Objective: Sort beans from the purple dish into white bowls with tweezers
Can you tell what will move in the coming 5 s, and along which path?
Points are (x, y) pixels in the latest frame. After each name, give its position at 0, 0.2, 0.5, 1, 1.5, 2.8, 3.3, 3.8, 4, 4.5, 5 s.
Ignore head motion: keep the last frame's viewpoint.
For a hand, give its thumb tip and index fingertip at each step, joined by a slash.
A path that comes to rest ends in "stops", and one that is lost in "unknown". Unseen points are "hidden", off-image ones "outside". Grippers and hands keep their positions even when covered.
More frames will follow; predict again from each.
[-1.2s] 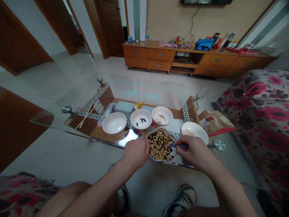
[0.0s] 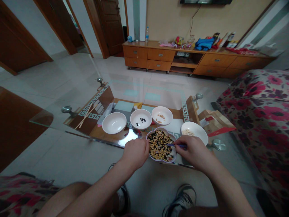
purple tweezers: (177, 145) (177, 146) (176, 146) (177, 133) (177, 125) (176, 138) (176, 138) (177, 132) (176, 127) (176, 124) (178, 136)
right hand: (176, 145)/(173, 147) (176, 146)/(173, 148) (176, 146)/(172, 149) (178, 133)/(175, 134) (178, 126)/(175, 125) (176, 138)/(173, 138) (176, 138)/(174, 139) (178, 132)/(175, 132) (177, 128)/(175, 128) (177, 126)/(175, 125) (178, 136)/(175, 137)

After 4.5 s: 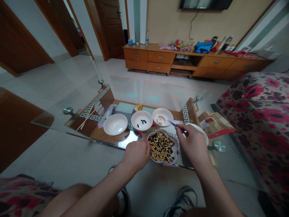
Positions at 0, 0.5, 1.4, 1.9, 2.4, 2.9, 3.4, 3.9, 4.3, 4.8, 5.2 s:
purple tweezers: (177, 126) (179, 138) (178, 145) (178, 144) (178, 144) (178, 135) (177, 126) (181, 132) (182, 143) (180, 146) (179, 147)
right hand: (178, 127)/(175, 127) (178, 138)/(176, 138) (177, 145)/(175, 147) (177, 144)/(175, 146) (177, 144)/(174, 147) (177, 136)/(175, 137) (177, 126)/(175, 125) (182, 133)/(179, 133) (181, 143)/(178, 145) (180, 146)/(178, 148) (179, 146)/(176, 148)

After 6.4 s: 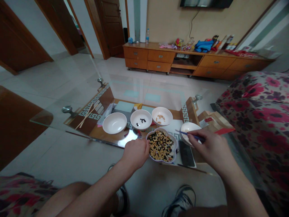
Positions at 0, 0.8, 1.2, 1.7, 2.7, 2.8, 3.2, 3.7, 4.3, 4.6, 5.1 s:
purple tweezers: (190, 134) (198, 133) (184, 141) (182, 152) (180, 152) (180, 153) (179, 153) (189, 137) (204, 134) (198, 133) (180, 149)
right hand: (190, 135)/(187, 136) (196, 132)/(196, 133) (183, 141)/(180, 142) (183, 153)/(179, 155) (180, 155)/(176, 156) (179, 155)/(176, 156) (178, 153)/(175, 155) (189, 137)/(186, 137) (202, 134)/(203, 134) (196, 132)/(195, 133) (177, 150)/(173, 151)

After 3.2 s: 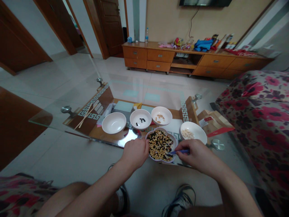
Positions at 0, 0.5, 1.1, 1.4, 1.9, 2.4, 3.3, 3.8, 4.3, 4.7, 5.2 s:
purple tweezers: (179, 152) (189, 136) (203, 133) (198, 132) (179, 148) (179, 152) (179, 152) (179, 152) (183, 140) (200, 132) (198, 131)
right hand: (178, 152)/(174, 155) (189, 136)/(185, 137) (202, 133)/(203, 133) (195, 132)/(194, 132) (177, 149)/(173, 150) (179, 154)/(174, 155) (179, 152)/(175, 155) (178, 152)/(174, 155) (181, 140)/(177, 141) (199, 131)/(199, 132) (196, 131)/(196, 131)

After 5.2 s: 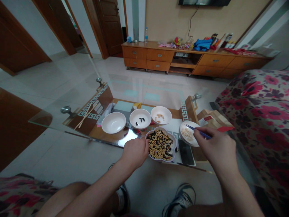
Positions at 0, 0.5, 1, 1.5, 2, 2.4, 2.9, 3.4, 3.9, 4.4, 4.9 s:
purple tweezers: (198, 131) (172, 134) (168, 136) (166, 137) (166, 137) (168, 135) (191, 129) (201, 132) (185, 133) (174, 143) (168, 145)
right hand: (196, 130)/(195, 130) (174, 136)/(170, 135) (169, 138)/(166, 137) (168, 137)/(165, 137) (167, 137)/(164, 136) (168, 137)/(166, 137) (193, 130)/(190, 129) (201, 133)/(200, 132) (185, 134)/(181, 132) (174, 143)/(170, 143) (169, 145)/(164, 146)

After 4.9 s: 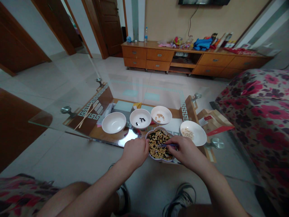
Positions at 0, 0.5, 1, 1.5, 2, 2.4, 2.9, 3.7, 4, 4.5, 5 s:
purple tweezers: (168, 145) (167, 145) (168, 145) (170, 142) (197, 129) (201, 130) (197, 128) (180, 141) stops
right hand: (169, 145)/(164, 145) (168, 147)/(162, 148) (169, 144)/(165, 146) (172, 141)/(167, 143) (197, 130)/(195, 130) (202, 131)/(201, 131) (197, 128)/(195, 128) (179, 142)/(175, 141) (180, 141)/(175, 141) stops

